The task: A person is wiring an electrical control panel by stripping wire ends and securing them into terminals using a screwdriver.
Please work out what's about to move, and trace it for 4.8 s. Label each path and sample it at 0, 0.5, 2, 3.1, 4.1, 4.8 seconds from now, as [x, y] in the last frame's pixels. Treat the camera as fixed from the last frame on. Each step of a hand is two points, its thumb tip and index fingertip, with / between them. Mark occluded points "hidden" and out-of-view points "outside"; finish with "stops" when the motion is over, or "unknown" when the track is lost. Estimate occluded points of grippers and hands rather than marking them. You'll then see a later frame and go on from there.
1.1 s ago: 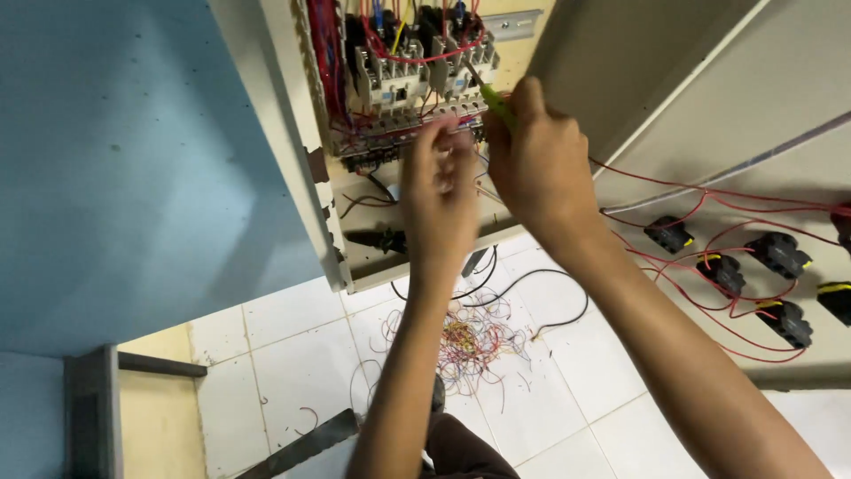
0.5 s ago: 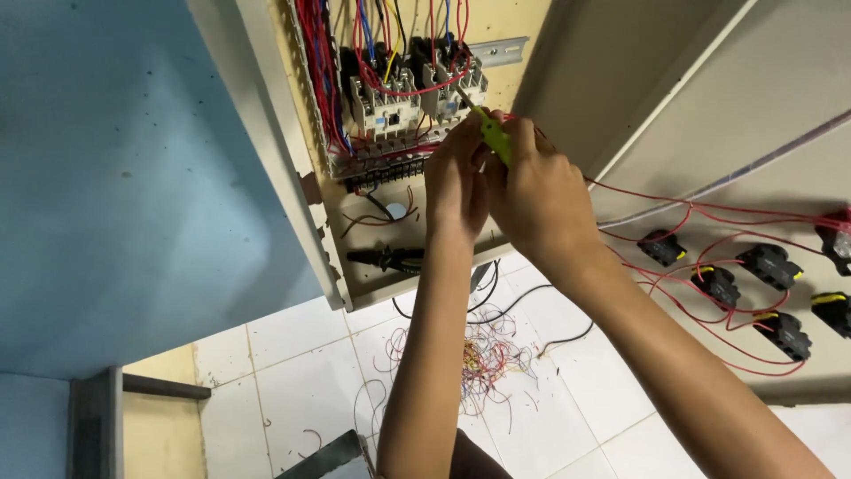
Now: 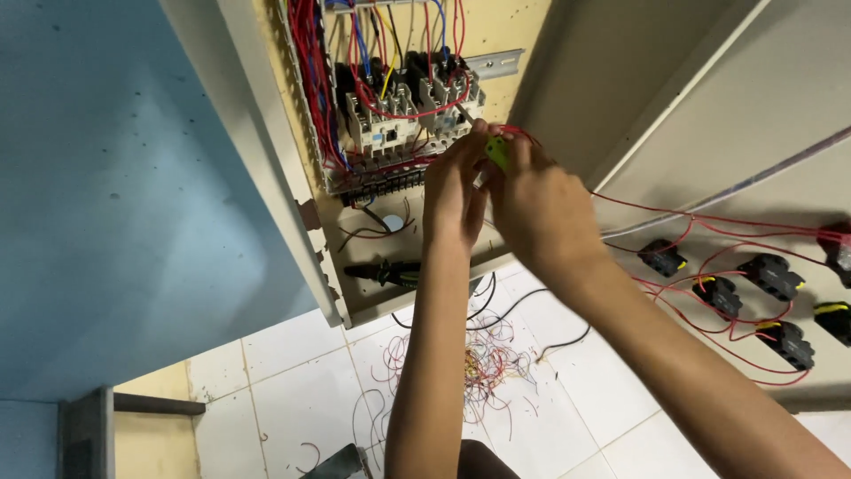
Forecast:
lime-green screwdriver: [496, 149] [511, 153] [484, 6] [462, 7] [455, 16] [483, 10]
red jumper wire: [412, 116] [412, 116] outside outside outside outside
left hand: [482, 124]/[495, 131] [496, 116]/[495, 133] outside [345, 4]/outside [358, 14]/outside [357, 7]/outside
right hand: [490, 172]/[512, 153] [507, 178]/[521, 147] [437, 9]/outside outside outside outside

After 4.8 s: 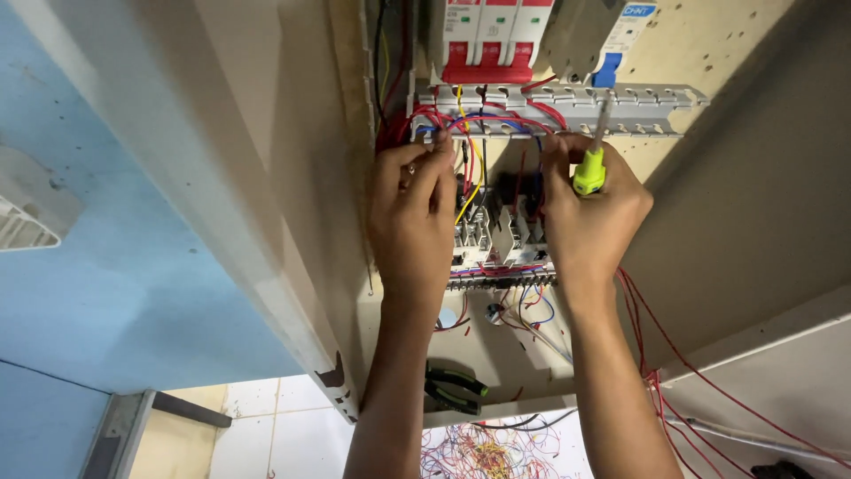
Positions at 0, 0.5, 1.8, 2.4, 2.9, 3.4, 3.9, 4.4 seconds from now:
lime-green screwdriver: [590, 168] [595, 162] [485, 172] [617, 191] [595, 174] [618, 336] [589, 331] [583, 330]
left hand: [447, 151]/[450, 142] [444, 154]/[445, 138] [433, 164]/[440, 133] [465, 166]/[472, 130] [464, 191]/[493, 135] [519, 280]/[516, 250] [574, 326]/[581, 301] [568, 312]/[589, 294]
right hand: [557, 144]/[559, 146] [562, 141]/[558, 146] [465, 134]/[473, 131] [576, 168]/[585, 141] [546, 172]/[557, 164] [620, 379]/[628, 332] [600, 367]/[602, 330] [613, 361]/[601, 343]

